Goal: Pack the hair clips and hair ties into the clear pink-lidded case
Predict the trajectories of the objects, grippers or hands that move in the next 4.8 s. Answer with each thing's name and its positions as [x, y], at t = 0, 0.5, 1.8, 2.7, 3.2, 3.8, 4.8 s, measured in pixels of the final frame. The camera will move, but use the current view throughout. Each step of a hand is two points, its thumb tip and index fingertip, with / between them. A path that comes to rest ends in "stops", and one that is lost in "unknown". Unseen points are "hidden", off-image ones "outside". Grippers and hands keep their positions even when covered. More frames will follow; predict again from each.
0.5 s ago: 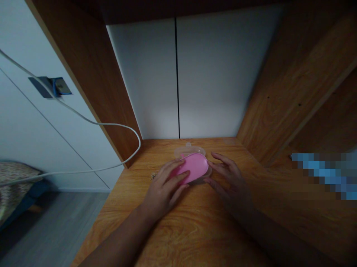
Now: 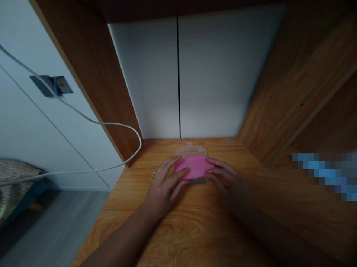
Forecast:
left hand: [183, 181]/[189, 169] [180, 178]/[182, 163] [179, 181]/[184, 166] [161, 177]/[162, 176] [162, 185]/[168, 178] [157, 184]/[164, 181] [164, 175]/[164, 177]
right hand: [209, 174]/[205, 173] [206, 174]/[202, 173] [205, 181]/[197, 166] [207, 180]/[201, 162] stops

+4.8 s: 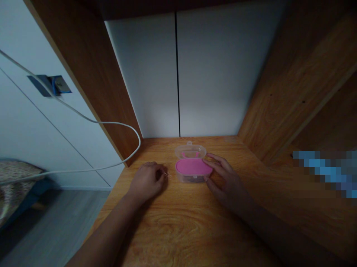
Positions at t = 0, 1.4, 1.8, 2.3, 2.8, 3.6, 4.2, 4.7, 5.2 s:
small pale yellow hair tie: [166, 174] [199, 194] [197, 194] [201, 190] [204, 190] [204, 187] [204, 185] [205, 182] [203, 188]
small cream hair tie: hidden hidden hidden [194, 189] [195, 192] [194, 197] [197, 194] [191, 201] [195, 196]
left hand: [164, 174]/[164, 176] [195, 194]/[195, 196] [194, 195]/[194, 197] [195, 193]/[193, 194] [197, 194]/[187, 197] [188, 197]/[191, 199] [200, 197]/[201, 195] [199, 196]/[195, 192] [198, 196]/[195, 190]
right hand: [208, 176]/[203, 160] [199, 196]/[199, 192] [199, 196]/[198, 190] [202, 191]/[204, 188] [202, 193]/[207, 190] [204, 189]/[207, 188] [206, 186]/[206, 183] [209, 185]/[206, 183] [203, 191]/[205, 187]

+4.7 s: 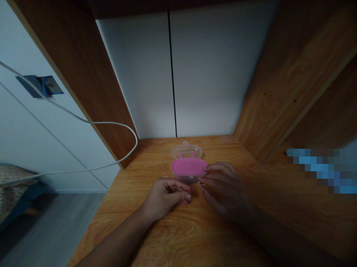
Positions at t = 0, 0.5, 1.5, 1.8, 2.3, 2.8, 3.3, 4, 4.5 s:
clear plastic case with hinged lid: [189, 166] [189, 166] [189, 166] [189, 166] [189, 166] [189, 166] [189, 166] [193, 171] [194, 172]
small pale yellow hair tie: [199, 182] [198, 188] [191, 190] [191, 191] [190, 193] [191, 193] [200, 176] [204, 168] [203, 169]
left hand: [193, 196]/[190, 192] [193, 197]/[190, 190] [190, 192]/[193, 194] [191, 193]/[191, 194] [194, 199]/[195, 198] [193, 194]/[192, 198] [184, 186]/[186, 191] [183, 186]/[190, 176] [181, 187]/[185, 169]
right hand: [204, 184]/[200, 183] [197, 191]/[199, 187] [195, 196]/[192, 197] [196, 196]/[196, 197] [195, 195]/[194, 194] [196, 198]/[190, 193] [203, 180]/[202, 176] [205, 169]/[205, 167] [207, 166]/[205, 163]

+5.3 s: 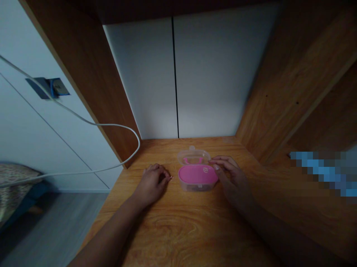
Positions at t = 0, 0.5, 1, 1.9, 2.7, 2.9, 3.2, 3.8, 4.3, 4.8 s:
small pink hair tie: [171, 178] [170, 179] [169, 173] [195, 194] [197, 192] [196, 191] [191, 188] [190, 186] [193, 194] [194, 193]
small pale pink hair tie: hidden hidden hidden hidden hidden hidden [201, 186] [201, 186] [195, 194] [196, 193]
left hand: [168, 177]/[168, 179] [169, 179]/[170, 181] [167, 172]/[169, 174] [190, 193]/[193, 195] [192, 196]/[200, 191] [192, 195]/[197, 192] [188, 192]/[190, 192] [187, 191]/[189, 190] [192, 196]/[195, 195] [192, 195]/[195, 196]
right hand: [215, 164]/[209, 163] [215, 165]/[209, 164] [215, 167]/[209, 165] [198, 195]/[195, 192] [198, 194]/[196, 190] [200, 193]/[198, 189] [201, 189]/[204, 187] [202, 187]/[205, 186] [196, 197]/[195, 192] [197, 196]/[195, 191]

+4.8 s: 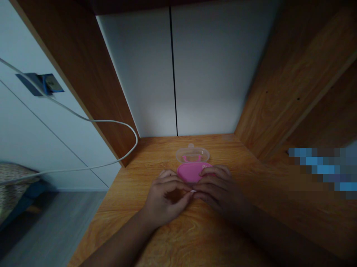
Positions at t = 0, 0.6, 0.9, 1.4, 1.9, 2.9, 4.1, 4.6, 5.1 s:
small pink hair tie: [193, 191] [196, 187] [210, 169] [199, 176] [197, 178] stops
left hand: [191, 193]/[194, 193] [192, 188]/[196, 192] [180, 178]/[185, 180] [185, 185]/[189, 180] [183, 184]/[188, 181] [157, 180]/[159, 181] [163, 181]/[171, 181] [167, 176]/[170, 180] [166, 178]/[170, 177]
right hand: [196, 194]/[194, 189] [201, 187]/[201, 187] [212, 168]/[211, 168] [202, 174]/[202, 172] [203, 177]/[199, 172] [211, 174]/[203, 167] stops

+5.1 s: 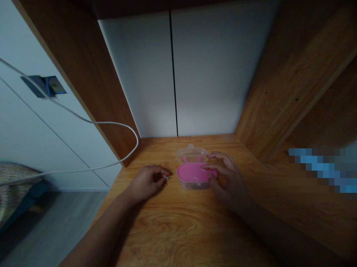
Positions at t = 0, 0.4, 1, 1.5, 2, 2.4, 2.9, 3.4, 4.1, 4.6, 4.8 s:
small teal hair ties: [168, 179] [168, 172] [194, 198] [193, 192] [193, 190] [193, 190] [186, 181] [185, 180] [185, 176] [184, 178] [184, 182]
left hand: [166, 178]/[170, 177] [169, 173]/[166, 172] [194, 198]/[187, 195] [191, 195]/[197, 190] [189, 193]/[195, 190] [190, 195]/[194, 192] [183, 187]/[184, 191] [183, 185]/[186, 187] [181, 183]/[188, 175] [182, 183]/[187, 178] [184, 184]/[186, 182]
right hand: [211, 174]/[203, 169] [209, 176]/[202, 170] [196, 197]/[193, 196] [196, 192]/[195, 190] [195, 191]/[194, 189] [197, 190]/[194, 188] [201, 185]/[198, 186] [204, 182]/[203, 185] [203, 182]/[195, 179] [201, 183]/[199, 181] [198, 187]/[199, 184]

